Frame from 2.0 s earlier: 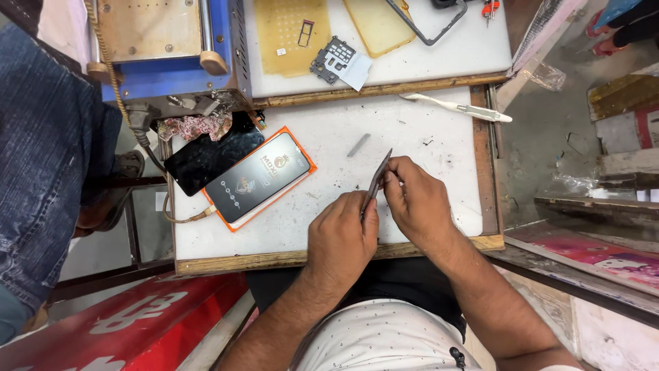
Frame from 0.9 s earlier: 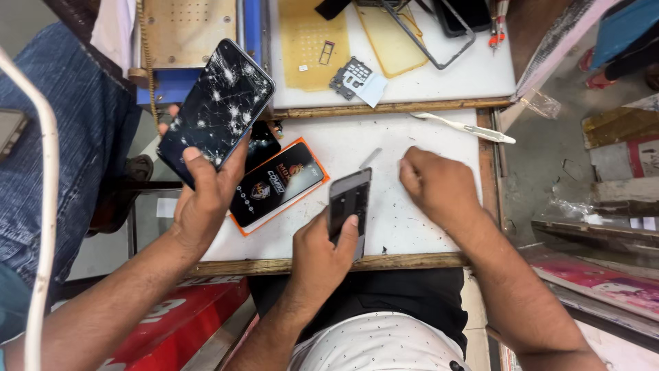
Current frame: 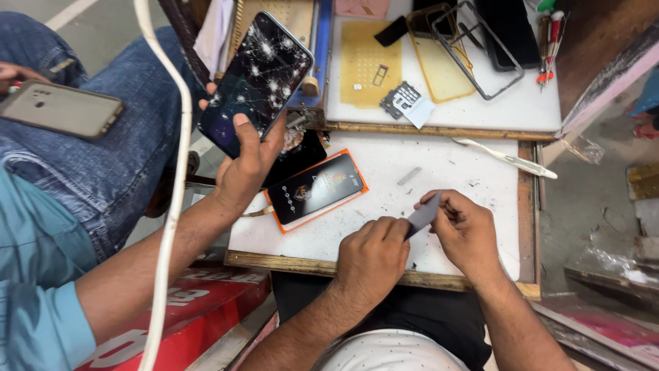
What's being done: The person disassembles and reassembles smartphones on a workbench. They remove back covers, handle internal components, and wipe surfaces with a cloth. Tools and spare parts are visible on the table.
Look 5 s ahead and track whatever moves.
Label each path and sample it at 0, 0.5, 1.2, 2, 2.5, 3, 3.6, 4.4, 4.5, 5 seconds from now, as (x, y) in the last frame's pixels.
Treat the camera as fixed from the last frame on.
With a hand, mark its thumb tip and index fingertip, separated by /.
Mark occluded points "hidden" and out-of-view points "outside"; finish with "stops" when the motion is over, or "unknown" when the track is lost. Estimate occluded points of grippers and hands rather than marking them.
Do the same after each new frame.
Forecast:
grey phone back cover: (422, 216) (450, 215) (443, 220) (432, 218) (401, 204) (440, 217) (414, 231) (421, 233) (404, 233) (422, 239)
left hand: (405, 242)/(402, 227) (447, 262)/(446, 199) (437, 249)/(439, 194) (409, 240)/(432, 196) (401, 228)/(402, 209) (415, 239)/(421, 198) (405, 244)/(411, 227) (405, 258)/(408, 219) (399, 256)/(401, 233) (409, 267)/(410, 223)
right hand: (434, 207)/(426, 204) (435, 200)/(431, 195) (442, 194)/(438, 186) (439, 195)/(447, 185) (448, 196)/(451, 198) (440, 186)/(441, 181) (446, 198)/(439, 185) (478, 186)/(479, 183) (492, 183)/(492, 181) (432, 217)/(429, 202)

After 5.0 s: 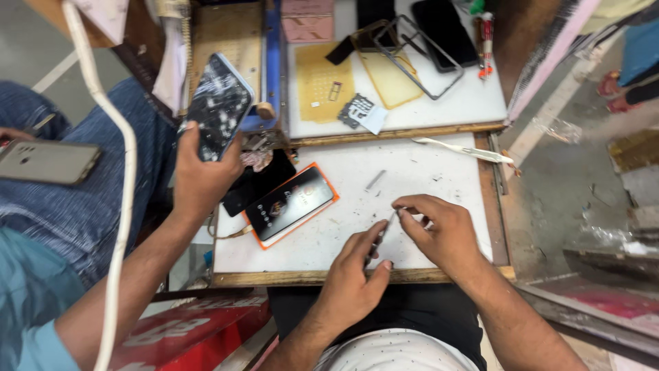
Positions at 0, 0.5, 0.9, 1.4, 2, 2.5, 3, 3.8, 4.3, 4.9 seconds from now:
grey phone back cover: (382, 235) (396, 237) (393, 185) (380, 172) stops
opened phone with Moxie-branded screen: (289, 203) (289, 203) (289, 203) (304, 196) (299, 197) (295, 188) (298, 198) (316, 189) (316, 186) (323, 185)
left hand: (385, 265)/(381, 223) (394, 265)/(390, 224) (395, 189)/(381, 167) (310, 222)/(306, 180) (301, 231)/(288, 179) (302, 224)/(280, 171) (286, 224)/(306, 180) (330, 222)/(305, 168) (333, 221)/(300, 166) (336, 224)/(297, 168)
right hand: (400, 214)/(395, 200) (434, 191)/(433, 182) (440, 190)/(441, 184) (463, 180)/(466, 168) (431, 211)/(433, 212) (343, 229)/(335, 210) (316, 222)/(312, 180) (334, 207)/(331, 186) (337, 205)/(334, 187) (344, 207)/(340, 187)

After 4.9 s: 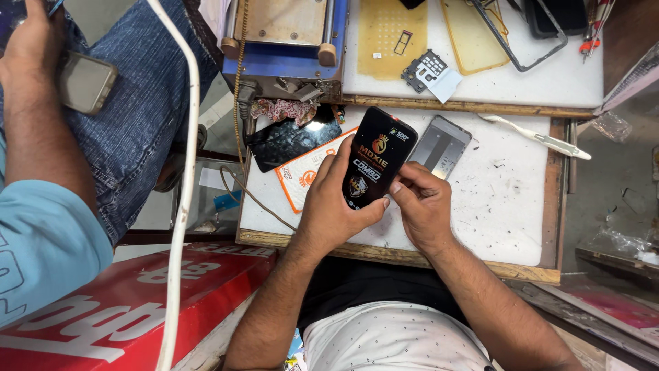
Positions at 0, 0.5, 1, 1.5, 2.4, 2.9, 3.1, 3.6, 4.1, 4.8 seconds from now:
left hand: (383, 204)/(348, 134) (386, 205)/(350, 135) (386, 207)/(350, 136) (387, 208)/(351, 137) (387, 207)/(351, 137) (388, 205)/(351, 137) (386, 206)/(348, 138) (393, 203)/(366, 136) (393, 200)/(363, 134) (391, 200)/(358, 134)

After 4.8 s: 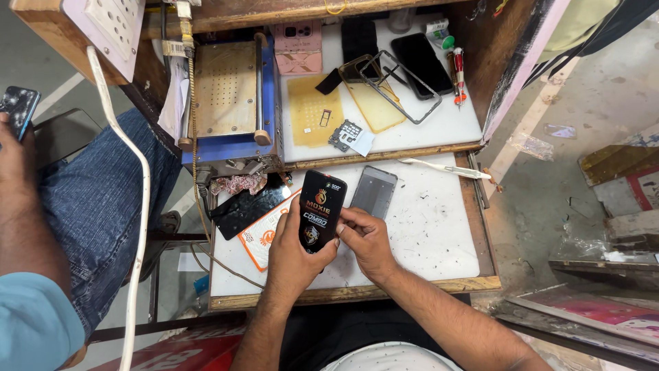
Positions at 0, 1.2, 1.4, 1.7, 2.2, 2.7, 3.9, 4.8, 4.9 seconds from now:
opened phone with Moxie-branded screen: (319, 211) (320, 215) (320, 215) (320, 213) (321, 212) (325, 216) (313, 200) (306, 222) (288, 215)
left hand: (335, 242)/(296, 193) (335, 245)/(296, 195) (336, 246)/(295, 196) (335, 248)/(296, 196) (335, 245)/(291, 195) (282, 238)/(280, 219) (295, 248)/(300, 227) (286, 248)/(284, 232) (272, 244)/(267, 228)
right hand: (338, 226)/(331, 211) (341, 231)/(335, 216) (339, 231)/(334, 216) (341, 231)/(334, 215) (342, 229)/(335, 216) (338, 222)/(332, 215) (322, 246)/(315, 240) (324, 243)/(324, 227) (334, 249)/(329, 225)

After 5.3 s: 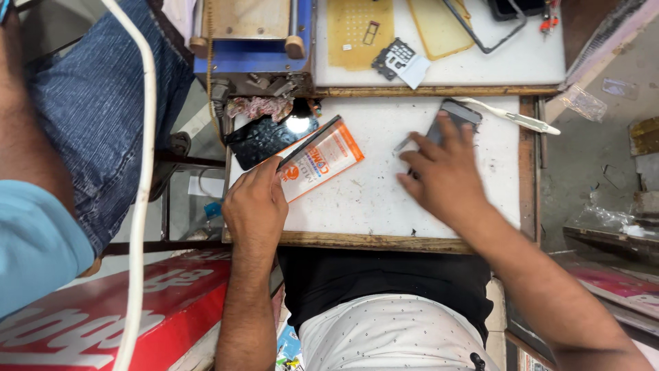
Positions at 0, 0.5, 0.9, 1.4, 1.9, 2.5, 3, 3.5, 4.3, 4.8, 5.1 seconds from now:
grey phone back cover: (451, 128) (452, 143) (452, 143) (454, 149) (479, 146) (482, 139) stops
opened phone with Moxie-branded screen: (304, 147) (320, 155) (377, 182) (395, 211) (397, 200) stops
flat orange and white box: (320, 165) (328, 176) (386, 201) (408, 229) (407, 218) stops
grey phone middle frame: (484, 14) (484, 14) (484, 14) (484, 14) (484, 14) (484, 14) (493, 2) outside (421, 234) (396, 151) (406, 152)
left hand: (275, 179)/(274, 158) (284, 184)/(288, 169) (349, 206)/(357, 194) (369, 241)/(377, 204) (373, 233)/(377, 194) (387, 105)/(388, 70) (448, 54)/(468, 34) (466, 55)/(471, 43) (328, 268)/(338, 261) (345, 169)/(329, 143) (362, 167)/(352, 153)
right hand: (400, 179)/(403, 159) (370, 183)/(373, 175) (433, 224)/(438, 211) (454, 206)/(457, 184) (503, 192)/(501, 175) (501, 210)/(491, 203) (477, 224)/(477, 217) (513, 222)/(500, 226) (506, 260)/(507, 198) (437, 156)/(440, 131) (434, 154)/(442, 136)

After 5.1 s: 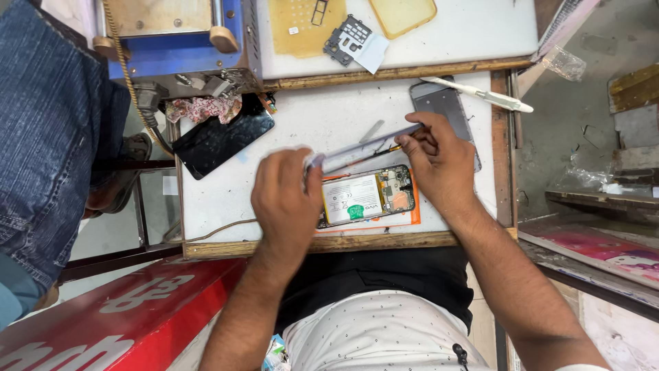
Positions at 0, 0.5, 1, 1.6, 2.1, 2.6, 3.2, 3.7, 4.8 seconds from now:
opened phone with Moxie-branded screen: (362, 197) (362, 197) (378, 192) (388, 192) (387, 190) (391, 185) (377, 197) stops
grey phone middle frame: (364, 147) (357, 151) (357, 159) (359, 165) (352, 164) (349, 162) (349, 158) (354, 153) (369, 148)
left hand: (324, 162)/(309, 149) (358, 163)/(352, 141) (357, 188)/(366, 174) (367, 193)/(375, 173) (365, 201)/(375, 176) (366, 202)/(373, 175) (369, 201)/(366, 195) (372, 192)/(369, 188) (357, 54)/(332, 30)
right hand: (403, 139)/(409, 118) (403, 144)/(401, 119) (402, 150)/(398, 124) (404, 149)/(397, 129) (400, 151)/(393, 131) (397, 149)/(390, 130) (395, 146)/(391, 124) (396, 146)/(394, 122) (432, 132)/(427, 120)

